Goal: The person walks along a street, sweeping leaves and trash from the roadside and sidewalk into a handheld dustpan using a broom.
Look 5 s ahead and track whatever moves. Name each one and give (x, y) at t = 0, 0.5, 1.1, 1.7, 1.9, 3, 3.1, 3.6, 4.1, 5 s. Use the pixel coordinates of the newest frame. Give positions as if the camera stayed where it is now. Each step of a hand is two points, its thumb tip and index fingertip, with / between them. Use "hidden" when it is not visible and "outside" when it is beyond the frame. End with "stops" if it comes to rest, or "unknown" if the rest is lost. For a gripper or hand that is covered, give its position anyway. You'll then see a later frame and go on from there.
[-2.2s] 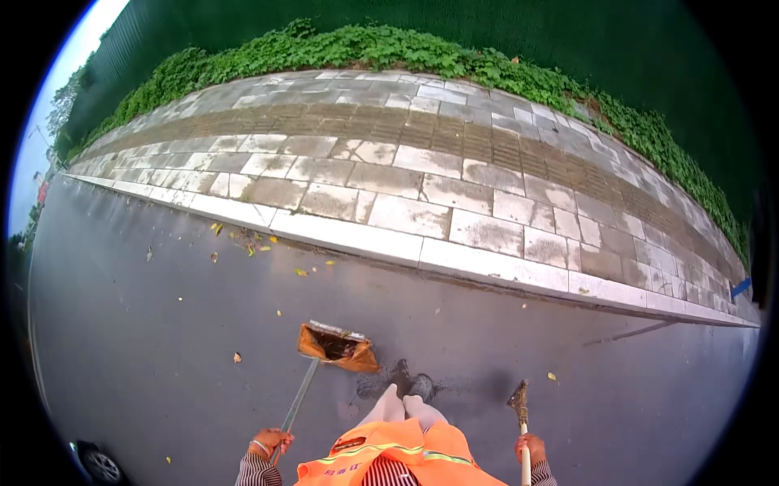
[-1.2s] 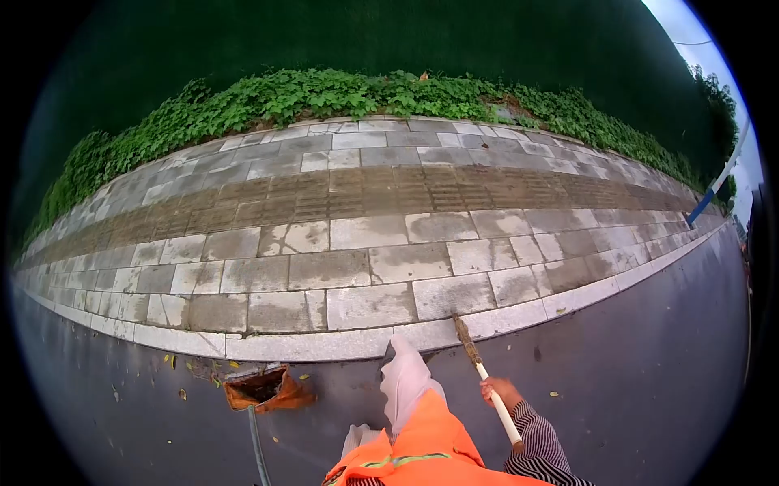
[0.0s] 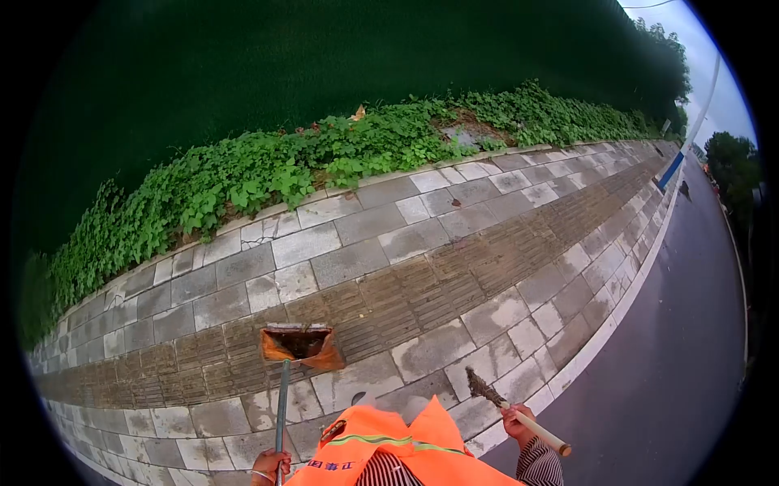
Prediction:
orange long-handled dustpan: (299, 346) (352, 207) (399, 126) (424, 73) (431, 58) (419, 42) (416, 46) (403, 62) (406, 71) (407, 83)
straw broom with pale handle: (505, 406) (502, 314) (485, 183) (463, 149) (461, 132) (451, 67) (444, 65) (433, 74) (432, 79) (452, 76)
left hand: (288, 456)/(286, 456) (310, 291)/(309, 291) (369, 165)/(367, 164) (402, 96)/(401, 97) (413, 79)/(412, 79) (403, 66)/(399, 67) (408, 68)/(405, 70) (412, 77)/(413, 77) (412, 82)/(414, 82) (415, 92)/(415, 92)
right hand: (514, 405)/(505, 409) (504, 308)/(504, 312) (488, 190)/(486, 194) (465, 156)/(470, 155) (467, 139)/(470, 138) (455, 73)/(457, 72) (451, 71)/(453, 70) (444, 78)/(445, 78) (441, 82)/(443, 81) (460, 79)/(461, 78)

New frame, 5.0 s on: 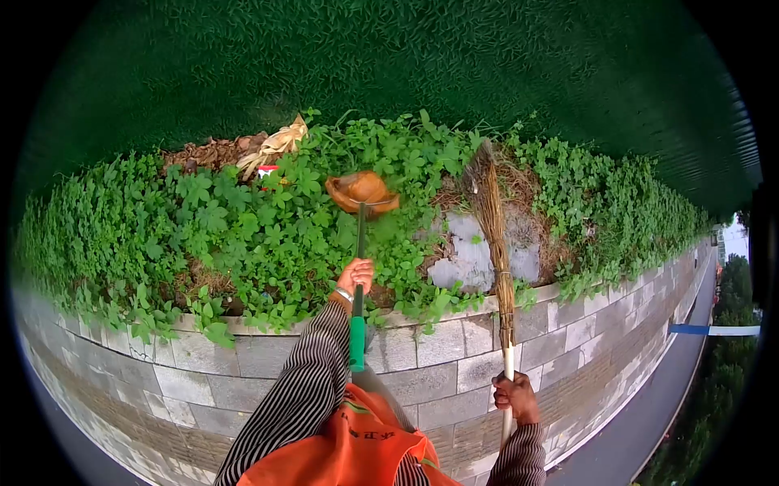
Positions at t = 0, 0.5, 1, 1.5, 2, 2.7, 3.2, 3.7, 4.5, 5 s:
orange long-handled dustpan: (363, 194) (373, 171) (342, 139) (354, 129) (374, 150) (333, 139) (235, 171) (101, 335) outside outside
straw broom with pale handle: (505, 304) (465, 307) (468, 266) (492, 283) (448, 293) (474, 309) (446, 309) (343, 382) (164, 423) (145, 459)
left hand: (363, 260)/(361, 263) (313, 300)/(316, 300) (292, 286)/(295, 285) (269, 292)/(262, 287) (318, 315)/(311, 305) (309, 310)/(298, 302) (248, 343)/(239, 339) (186, 435)/(181, 438) outside outside
right hand: (496, 382)/(502, 385) (465, 364)/(473, 368) (477, 325)/(481, 328) (485, 351)/(489, 354) (453, 339)/(461, 345) (471, 337)/(477, 343) (451, 346)/(462, 351) (369, 409)/(377, 410) (179, 429)/(179, 431) (144, 454)/(142, 454)

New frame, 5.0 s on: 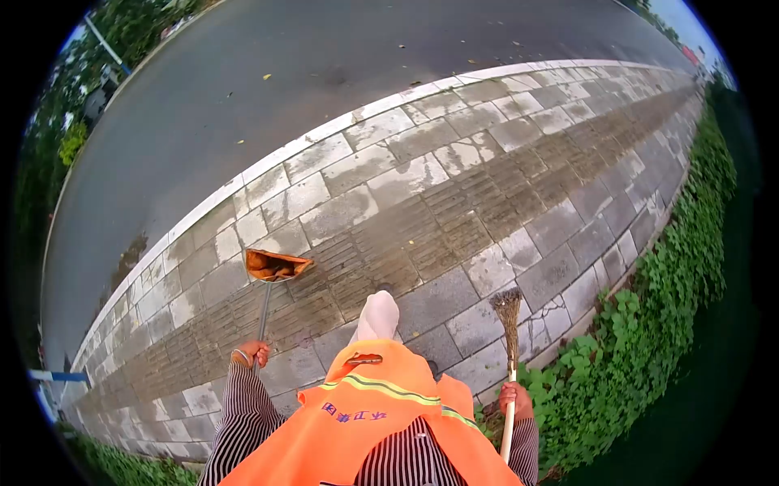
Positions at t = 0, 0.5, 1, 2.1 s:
orange long-handled dustpan: (275, 265) (240, 283) (247, 191) (294, 37)
straw broom with pale handle: (511, 362) (484, 227) (442, 103) (379, 28)
left hand: (270, 348)/(258, 347) (258, 319)/(249, 320) (270, 218)/(262, 221) (281, 51)/(277, 50)
right hand: (507, 383)/(509, 388) (490, 224)/(493, 226) (439, 100)/(440, 100) (379, 29)/(381, 29)

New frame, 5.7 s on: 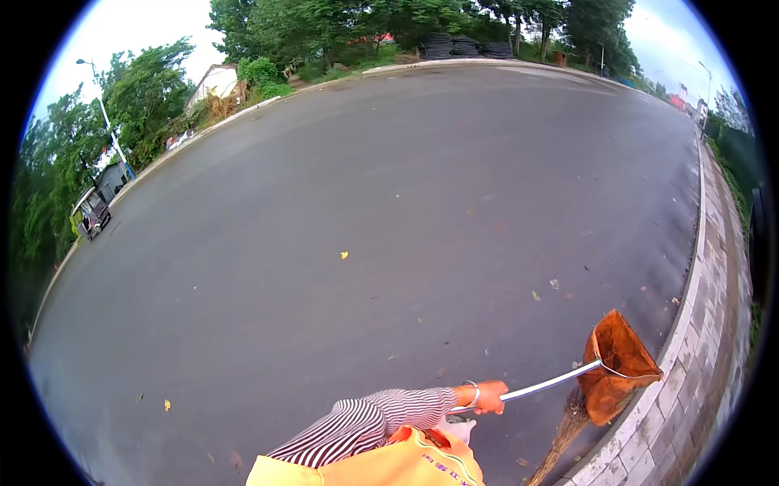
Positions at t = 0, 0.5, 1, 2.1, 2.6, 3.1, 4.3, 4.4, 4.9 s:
orange long-handled dustpan: hidden hidden (565, 288) (589, 336) (589, 386) (549, 418) (564, 431) (570, 425) (598, 386)
straw broom with pale handle: hidden hidden (559, 391) outside outside outside outside outside outside

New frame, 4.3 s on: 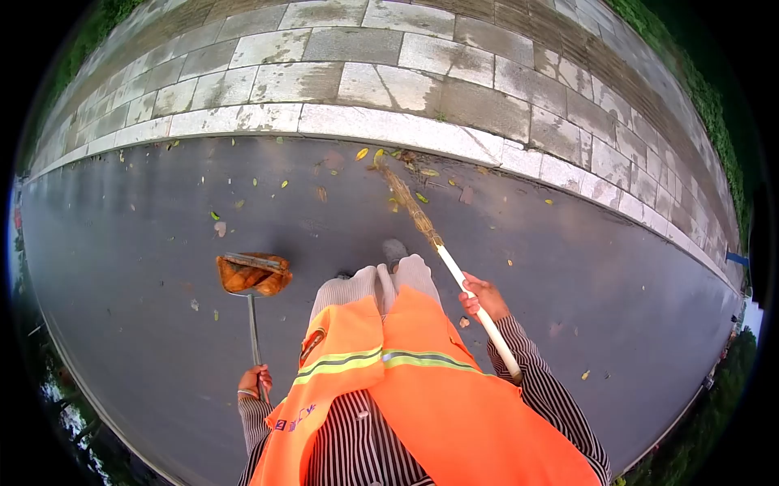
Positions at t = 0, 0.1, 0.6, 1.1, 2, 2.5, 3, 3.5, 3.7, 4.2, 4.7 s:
orange long-handled dustpan: (253, 273) (244, 272) (201, 266) (176, 252) (151, 220) (181, 187) (197, 172) (211, 167) (213, 166) (214, 166) (206, 166)
straw broom with pale handle: (439, 247) (436, 250) (373, 214) (329, 235) (338, 206) (263, 208) (276, 202) (246, 234) (301, 248) (248, 236) (236, 223)
small pile of yellow and brown leaves: (404, 163) (401, 163) (389, 157) (313, 165) (313, 165) (279, 153) (242, 152) (225, 151) (239, 152) (224, 146) (219, 153)
left hand: (264, 365)/(259, 370) (258, 367)/(253, 371) (207, 351)/(203, 353) (179, 332)/(173, 336) (153, 285)/(152, 287) (143, 249)/(143, 252) (159, 209)/(158, 211) (171, 195)/(173, 196) (173, 192)/(175, 192) stops
right hand: (465, 286)/(461, 274) (457, 297)/(455, 283) (374, 232)/(371, 234) (332, 276)/(346, 266) (345, 224)/(342, 230) (261, 242)/(264, 240) (264, 227)/(280, 223) (239, 279)/(253, 271) (289, 276)/(298, 274) (245, 282)/(259, 272) (239, 258)/(253, 252)

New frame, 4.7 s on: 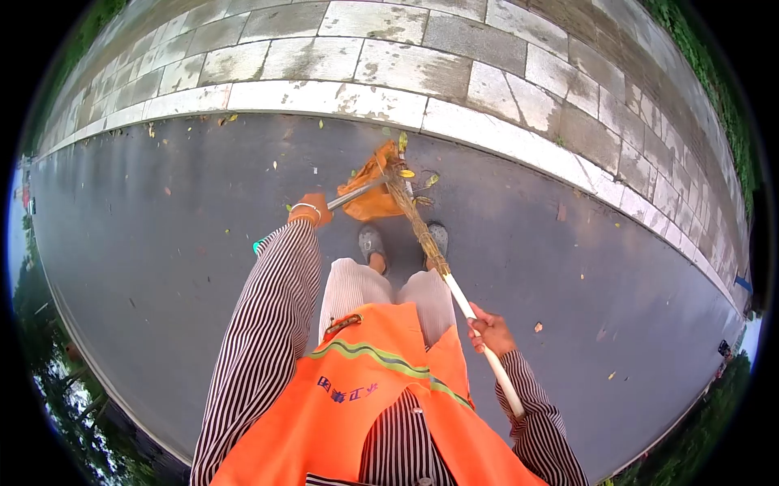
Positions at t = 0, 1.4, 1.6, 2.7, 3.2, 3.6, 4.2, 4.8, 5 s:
orange long-handled dustpan: (375, 185) (308, 189) (224, 214) (138, 264) (114, 260) (91, 237) (87, 222) (70, 217) (68, 215)
straw broom with pale handle: (447, 275) (417, 256) (349, 197) (126, 155) (117, 161) (99, 158) (77, 165) stops
small pile of yellow and brown leaves: (411, 177) (319, 182) (227, 209) hidden hidden hidden hidden hidden hidden
left hand: (322, 213)/(319, 211) (272, 331)/(271, 331) (255, 365)/(255, 365) (162, 309)/(161, 310) (127, 290)/(126, 292) (98, 260)/(97, 262) (88, 249)/(87, 251) (70, 238)/(69, 238) (67, 233)/(67, 233)
right hand: (473, 323)/(472, 309) (464, 321)/(453, 309) (398, 254)/(391, 259) (125, 148)/(125, 157) (118, 162)/(116, 161) (99, 156)/(98, 156) (77, 164)/(77, 164) stops

